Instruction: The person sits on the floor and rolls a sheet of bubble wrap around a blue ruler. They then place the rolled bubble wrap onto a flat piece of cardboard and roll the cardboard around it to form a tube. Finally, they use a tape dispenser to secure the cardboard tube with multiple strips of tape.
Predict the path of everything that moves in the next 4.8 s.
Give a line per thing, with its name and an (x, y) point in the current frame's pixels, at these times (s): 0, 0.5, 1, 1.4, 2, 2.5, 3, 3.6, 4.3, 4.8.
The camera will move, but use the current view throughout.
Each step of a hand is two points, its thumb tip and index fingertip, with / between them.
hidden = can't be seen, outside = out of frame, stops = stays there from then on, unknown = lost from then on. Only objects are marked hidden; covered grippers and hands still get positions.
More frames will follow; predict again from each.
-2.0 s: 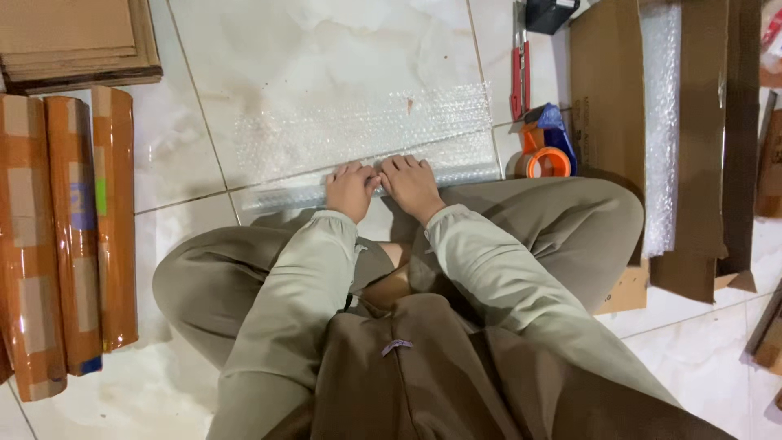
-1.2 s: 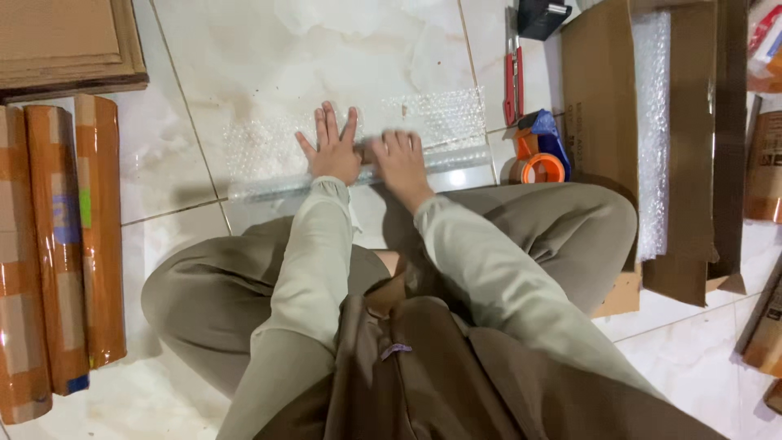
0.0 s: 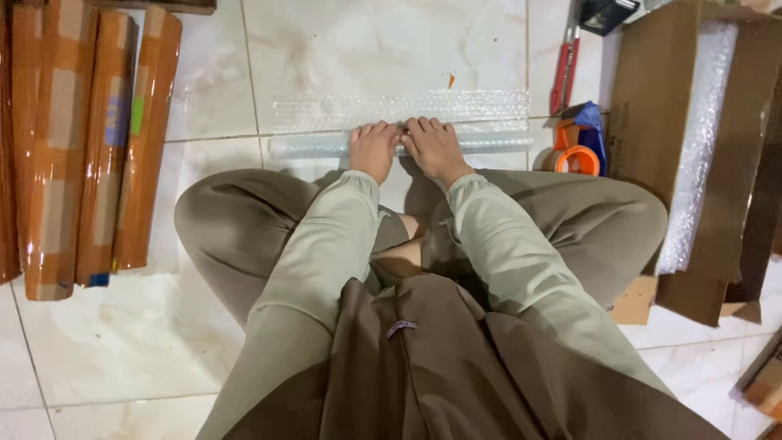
left hand: (398, 136)/(395, 139) (399, 131)/(395, 136) (398, 122)/(394, 109) (404, 107)/(399, 96) (411, 107)/(402, 108) (406, 106)/(402, 110) (403, 106)/(402, 108) (395, 124)/(403, 121) (389, 124)/(412, 126) (391, 123)/(412, 128)
right hand: (404, 138)/(409, 132) (478, 155)/(491, 123) (416, 144)/(409, 133) (408, 132)/(403, 123) (412, 125)/(409, 120) (409, 128)/(406, 123) (407, 130)/(400, 124) (419, 129)/(417, 129) outside (591, 18)/(587, 26)

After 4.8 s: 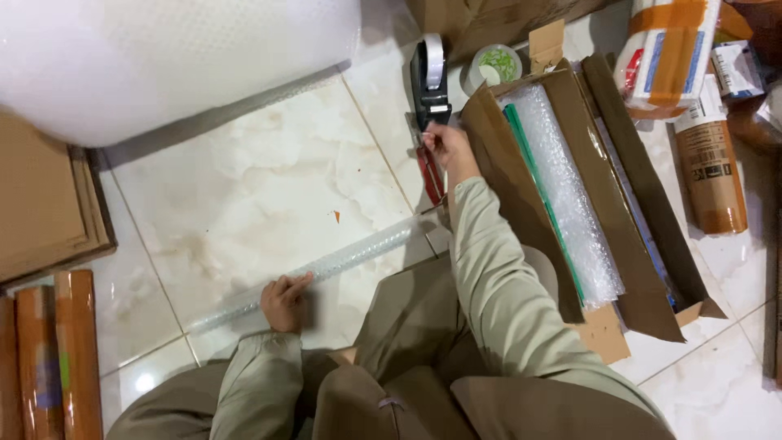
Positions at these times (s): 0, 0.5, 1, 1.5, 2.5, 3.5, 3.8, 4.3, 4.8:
clear bubble wrap with blue ruler: (309, 276) (312, 275) (300, 285) (306, 280) (284, 283) (305, 278) (299, 280) (282, 290) (273, 291)
left hand: (293, 280)/(313, 277) (299, 288)/(305, 285) (293, 289)/(288, 291) (310, 292)/(305, 270) (364, 247)/(358, 236) (365, 248)/(375, 246) (364, 249)/(375, 248) (358, 258)/(364, 260) (354, 256)/(358, 252)
right hand: (428, 123)/(429, 130) (306, 263)/(308, 264) (303, 278)/(315, 289) (330, 284)/(329, 279) (370, 242)/(360, 226) (443, 88)/(446, 102) (437, 116)/(439, 120) (359, 242)/(366, 246) (371, 247)/(379, 251)

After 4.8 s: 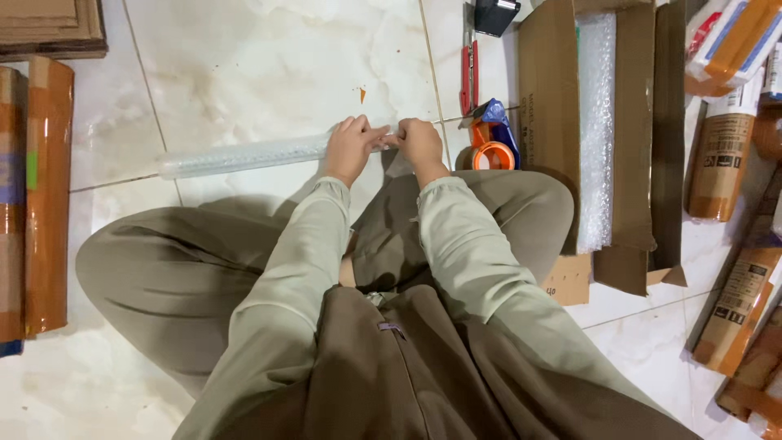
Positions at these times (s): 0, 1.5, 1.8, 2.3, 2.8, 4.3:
clear bubble wrap with blue ruler: (283, 152) (340, 95) (348, 87) (335, 92) (309, 105) (279, 142)
left hand: (375, 140)/(381, 136) (254, 132)/(255, 139) (256, 125)/(252, 139) (253, 134)/(249, 122) (234, 140)/(235, 105) (203, 125)/(214, 94)
right hand: (394, 138)/(401, 143) (512, 10)/(518, 3) outside/(511, 4) (488, 25)/(486, 30) (243, 119)/(244, 122) (340, 150)/(323, 122)

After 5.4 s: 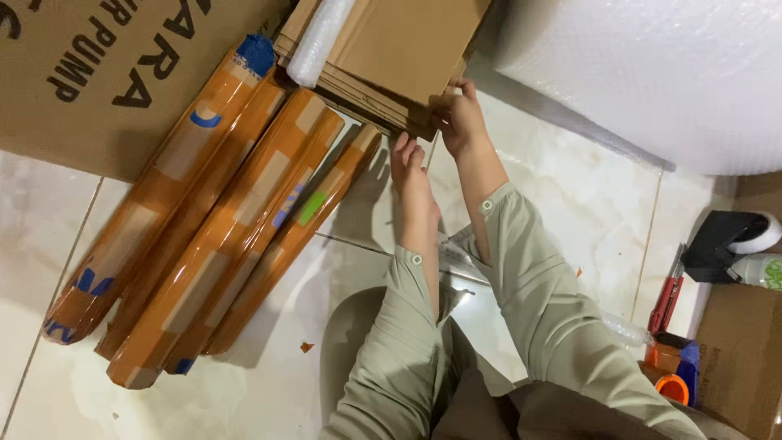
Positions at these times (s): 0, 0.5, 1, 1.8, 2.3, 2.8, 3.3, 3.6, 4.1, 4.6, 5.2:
clear bubble wrap with blue ruler: (519, 285) (519, 285) (519, 285) (519, 285) (519, 285) (519, 285) (519, 285) (519, 285) (519, 285) (530, 282) (580, 274)
brown cardboard sheet: hidden hidden hidden hidden hidden (477, 38) (661, 174) (663, 240) (621, 281) (654, 274) (654, 274)
stack of flat cardboard sheets: (391, 51) (390, 37) (386, 42) (391, 29) (387, 38) (388, 20) (414, 66) stops
left hand: (419, 152)/(407, 134) (417, 149)/(410, 132) (418, 145)/(408, 129) (423, 128)/(403, 90) (430, 124)/(415, 87) (424, 128)/(412, 79) (497, 154)/(450, 129) (520, 211)/(512, 197) (501, 259)/(481, 241) (520, 312)/(534, 280) (529, 305)/(555, 288)
right hand: (437, 108)/(451, 85) (433, 74)/(436, 39) (430, 98)/(433, 84) (444, 68)/(455, 34) (432, 66)/(433, 60) (484, 44)/(497, 23) (752, 311)/(767, 272) outside (576, 345)/(582, 319) (591, 323)/(589, 302) (647, 313)/(643, 292)

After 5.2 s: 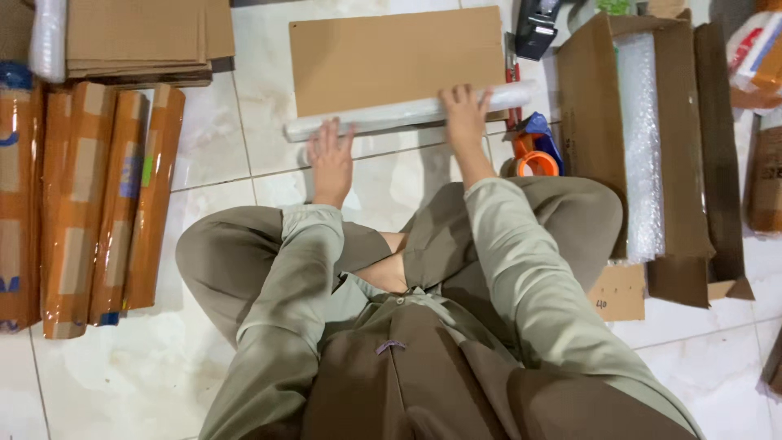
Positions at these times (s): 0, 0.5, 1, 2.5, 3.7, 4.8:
clear bubble wrap with blue ruler: (409, 114) (394, 133) (381, 130) (386, 143) stops
left hand: (347, 156)/(352, 130) (344, 152)/(344, 132) (346, 144)/(342, 111) (347, 158)/(353, 130) (381, 158)/(385, 151) (397, 154)/(402, 154)
right hand: (456, 111)/(442, 95) (426, 135)/(403, 117) (414, 138)/(395, 117) (418, 152)/(404, 133) (405, 158)/(394, 127) (416, 151)/(393, 120)

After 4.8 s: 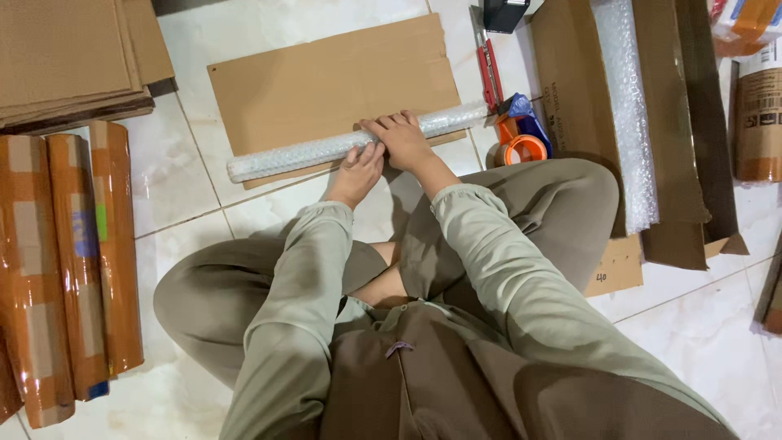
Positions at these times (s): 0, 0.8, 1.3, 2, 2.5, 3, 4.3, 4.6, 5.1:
clear bubble wrap with blue ruler: (359, 143) (352, 134) (345, 117) (348, 143) (343, 150) (344, 138) (345, 161) (344, 156) (339, 144)
brown cardboard sheet: (337, 98) (334, 97) (320, 91) (315, 99) (317, 95) (317, 72) (319, 106) (322, 96) (315, 75)
left hand: (375, 160)/(379, 159) (354, 162)/(347, 127) (293, 138)/(297, 115) (312, 172)/(307, 140) (320, 171)/(302, 146) (314, 159)/(297, 143) (318, 184)/(304, 168) (318, 177)/(308, 167) (315, 163)/(303, 131)
right hand: (394, 153)/(364, 124) (385, 146)/(365, 120) (379, 117)/(364, 104) (366, 153)/(369, 137) (367, 165)/(375, 143) (363, 143)/(373, 129) (369, 164)/(383, 141) (365, 154)/(381, 140) (359, 136)/(355, 107)

